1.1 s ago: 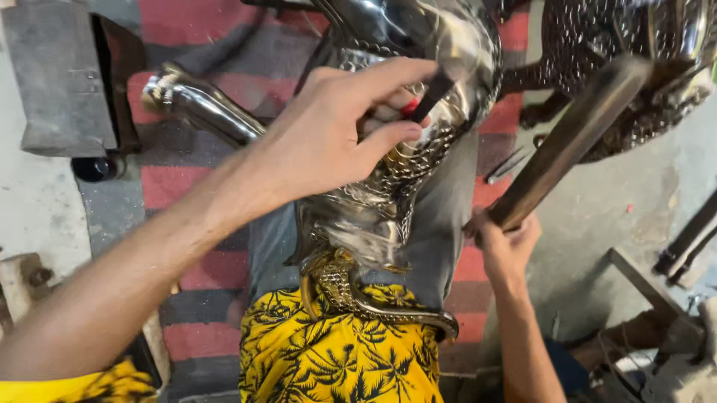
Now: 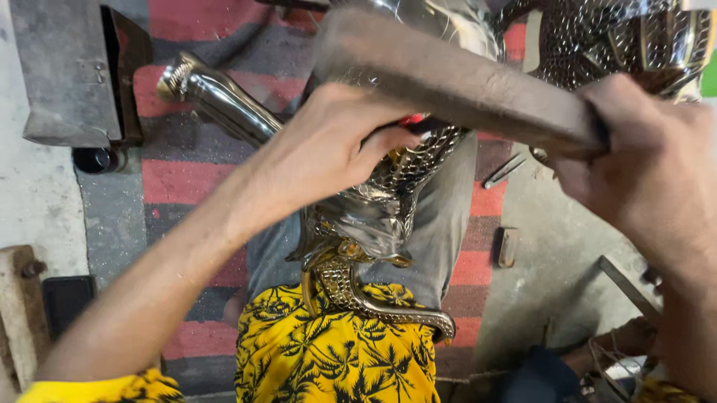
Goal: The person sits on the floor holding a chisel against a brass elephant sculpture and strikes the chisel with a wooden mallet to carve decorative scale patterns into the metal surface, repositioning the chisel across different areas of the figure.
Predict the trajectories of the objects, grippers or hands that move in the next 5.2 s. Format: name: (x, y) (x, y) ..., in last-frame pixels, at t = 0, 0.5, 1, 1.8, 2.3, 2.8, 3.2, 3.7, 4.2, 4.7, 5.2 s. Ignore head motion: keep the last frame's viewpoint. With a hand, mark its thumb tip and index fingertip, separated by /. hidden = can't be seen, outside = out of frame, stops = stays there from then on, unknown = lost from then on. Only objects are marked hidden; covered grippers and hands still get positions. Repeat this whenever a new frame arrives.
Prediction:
dark metal chisel with red band: (419, 122) (382, 113) (388, 116) (436, 118) (459, 148) (458, 160) (444, 128) (396, 117) (439, 118) (441, 123) (454, 153)
wooden mallet stick: (470, 87) (382, 49) (379, 57) (552, 90) (542, 122) (614, 176) (634, 102) (449, 71) (571, 81) (599, 91) (504, 136)
left hand: (417, 139)/(438, 99) (386, 138)/(383, 111) (387, 125)/(385, 98) (415, 140)/(434, 106) (419, 151)/(470, 132) (425, 168)/(471, 148) (418, 148)/(447, 109) (397, 137)/(391, 98) (422, 141)/(440, 94) (419, 146)/(443, 102) (427, 159)/(469, 139)
right hand: (550, 136)/(585, 126) (549, 83)/(549, 42) (532, 122)/(562, 74) (563, 145)/(594, 137) (518, 176)/(539, 185) (503, 189)/(519, 195) (538, 147)/(573, 153) (552, 131)/(587, 95) (549, 160)/(577, 129) (544, 144)/(580, 130) (503, 180)/(530, 191)

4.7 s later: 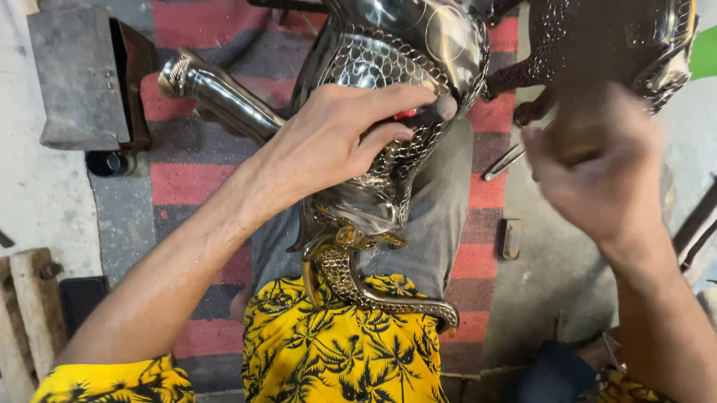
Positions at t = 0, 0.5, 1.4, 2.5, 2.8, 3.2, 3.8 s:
dark metal chisel with red band: (429, 112) (444, 142) (454, 126) (450, 143) (446, 160) (436, 143) (395, 118)
wooden mallet stick: (583, 73) (497, 127) (548, 158) (613, 143) (507, 156) (499, 124) (499, 65)
left hand: (409, 135)/(429, 91) (419, 149)/(458, 127) (428, 140)/(470, 111) (423, 148)/(461, 128) (408, 152)/(460, 147) (408, 146)/(456, 125) (388, 137)/(393, 98)
right hand: (533, 129)/(567, 113) (498, 170)/(526, 179) (459, 190)/(473, 197) (512, 167)/(537, 164) (489, 182)/(509, 190) (513, 160)/(543, 171) (504, 113)/(553, 96)

